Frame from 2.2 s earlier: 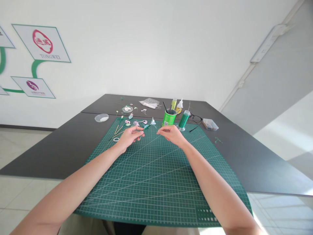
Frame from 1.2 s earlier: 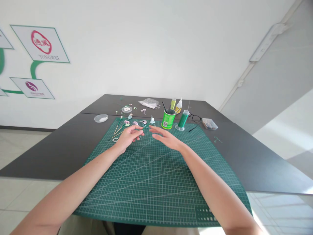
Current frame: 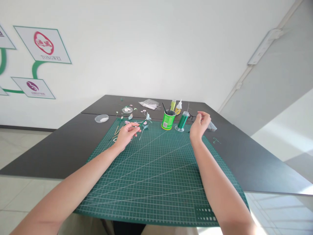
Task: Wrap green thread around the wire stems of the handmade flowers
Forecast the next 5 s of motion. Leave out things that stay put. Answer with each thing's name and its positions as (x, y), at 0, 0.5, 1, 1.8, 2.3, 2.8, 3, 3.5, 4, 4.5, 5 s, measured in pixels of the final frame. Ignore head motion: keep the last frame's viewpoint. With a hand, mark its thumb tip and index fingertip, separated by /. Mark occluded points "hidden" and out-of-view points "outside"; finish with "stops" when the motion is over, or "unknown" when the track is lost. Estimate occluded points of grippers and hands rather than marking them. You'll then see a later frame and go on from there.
pale blue handmade flower with green stem: (144, 121) (148, 125) (154, 138) (156, 133) (147, 126) (148, 131) (150, 134) (157, 145) (159, 149) stops
left hand: (141, 128)/(140, 126) (143, 131)/(143, 129) (147, 140)/(148, 141) (148, 137)/(146, 139) (143, 131)/(141, 135) (142, 136)/(140, 136) (144, 138)/(142, 140) (149, 146)/(149, 149) (150, 148)/(150, 151) (152, 150)/(151, 152) (152, 149)/(150, 149)
right hand: (199, 115)/(196, 114) (143, 140)/(139, 134) (157, 126)/(152, 129) (152, 134)/(149, 136) (150, 143)/(147, 146) (153, 151)/(150, 154) (152, 148)/(148, 151) (154, 133)/(149, 134) (155, 131)/(150, 133) stops

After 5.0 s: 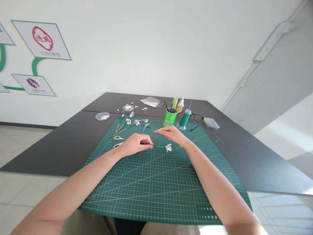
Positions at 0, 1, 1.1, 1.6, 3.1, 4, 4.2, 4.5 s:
pale blue handmade flower with green stem: (162, 147) (157, 130) (156, 130) (154, 127) (160, 142) (164, 140) (159, 130) (153, 123)
left hand: (153, 147)/(152, 148) (148, 134)/(149, 132) (148, 134)/(149, 131) (146, 132)/(146, 130) (150, 142)/(150, 143) (152, 141)/(153, 142) (150, 135)/(151, 133) (147, 131)/(147, 128)
right hand: (157, 131)/(154, 132) (154, 139)/(152, 143) (155, 139)/(152, 143) (155, 142)/(153, 146) (156, 132)/(152, 132) (158, 129)/(156, 130) (156, 133)/(155, 135) (155, 136)/(154, 138)

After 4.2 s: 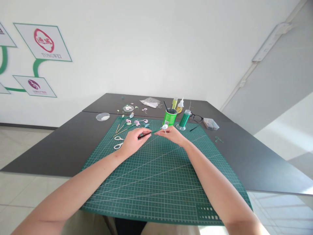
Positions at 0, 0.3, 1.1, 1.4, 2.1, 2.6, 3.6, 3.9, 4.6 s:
pale blue handmade flower with green stem: (159, 130) (153, 124) (144, 116) (142, 115) (146, 119) (149, 123) (149, 123) (150, 125) (149, 128)
left hand: (150, 135)/(151, 133) (147, 131)/(147, 129) (141, 126)/(140, 124) (140, 125)/(140, 124) (143, 128)/(143, 126) (146, 131)/(145, 130) (147, 131)/(146, 131) (149, 132)/(148, 133) (146, 134)/(146, 134)
right hand: (156, 134)/(155, 135) (155, 136)/(154, 138) (170, 125)/(170, 126) (175, 127)/(173, 126) (162, 126)/(162, 127) (159, 128)/(158, 130) (145, 135)/(143, 132) (146, 134)/(146, 132) (149, 139)/(150, 143)

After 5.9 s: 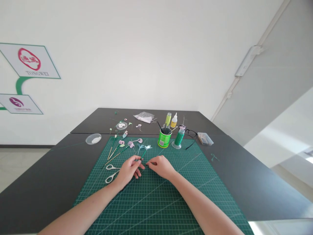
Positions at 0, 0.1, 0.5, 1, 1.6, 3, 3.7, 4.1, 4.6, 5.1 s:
pale blue handmade flower with green stem: (145, 151) (145, 150) (149, 146) (148, 146) (148, 147) stops
left hand: (143, 160)/(142, 160) (143, 159)/(142, 159) (147, 154)/(146, 153) (146, 154)/(145, 154) (146, 156)/(146, 155) stops
right hand: (149, 163)/(152, 170) (150, 162)/(153, 170) (147, 160)/(150, 164) (150, 157)/(149, 159) (152, 159)/(149, 160) (152, 160)/(152, 163) (156, 159)/(153, 161) (157, 156)/(155, 158) (158, 160)/(157, 164) (161, 155)/(156, 155)

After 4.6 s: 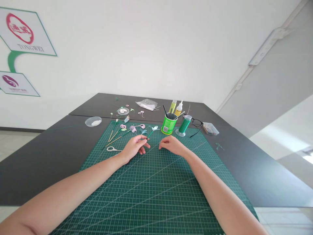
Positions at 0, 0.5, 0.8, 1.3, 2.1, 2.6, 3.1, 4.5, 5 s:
pale blue handmade flower with green stem: (152, 132) (152, 133) (153, 133) (154, 133) (155, 145) (159, 147) (161, 153) (163, 154) (163, 150)
left hand: (147, 140)/(148, 140) (148, 140)/(149, 141) (149, 141)/(149, 141) (151, 141)/(151, 142) (150, 148)/(149, 151) (150, 148)/(152, 151) (151, 152)/(154, 153) (153, 153)/(154, 153) (152, 150)/(152, 150)
right hand: (161, 145)/(159, 150) (164, 140)/(159, 141) (170, 138)/(159, 134) (153, 141)/(150, 140) (155, 140)/(153, 143) (157, 138)/(154, 140) (157, 136)/(154, 137) stops

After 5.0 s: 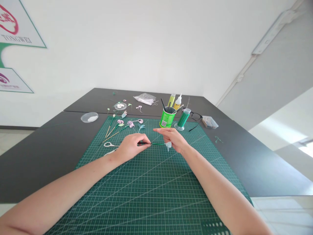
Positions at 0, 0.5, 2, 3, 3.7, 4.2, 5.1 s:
pale blue handmade flower with green stem: (161, 144) (160, 134) (152, 129) (152, 129) (150, 130) (151, 133) (161, 149)
left hand: (149, 144)/(150, 144) (149, 140)/(151, 138) (148, 136)/(146, 136) (147, 136)/(146, 137) (145, 137)/(144, 136) (144, 138)/(145, 138) (151, 150)/(153, 150)
right hand: (157, 130)/(153, 130) (158, 131)/(154, 132) (151, 136)/(149, 136) (150, 138)/(148, 138) (151, 140)/(148, 140) (149, 140)/(147, 144) (156, 132)/(152, 131)

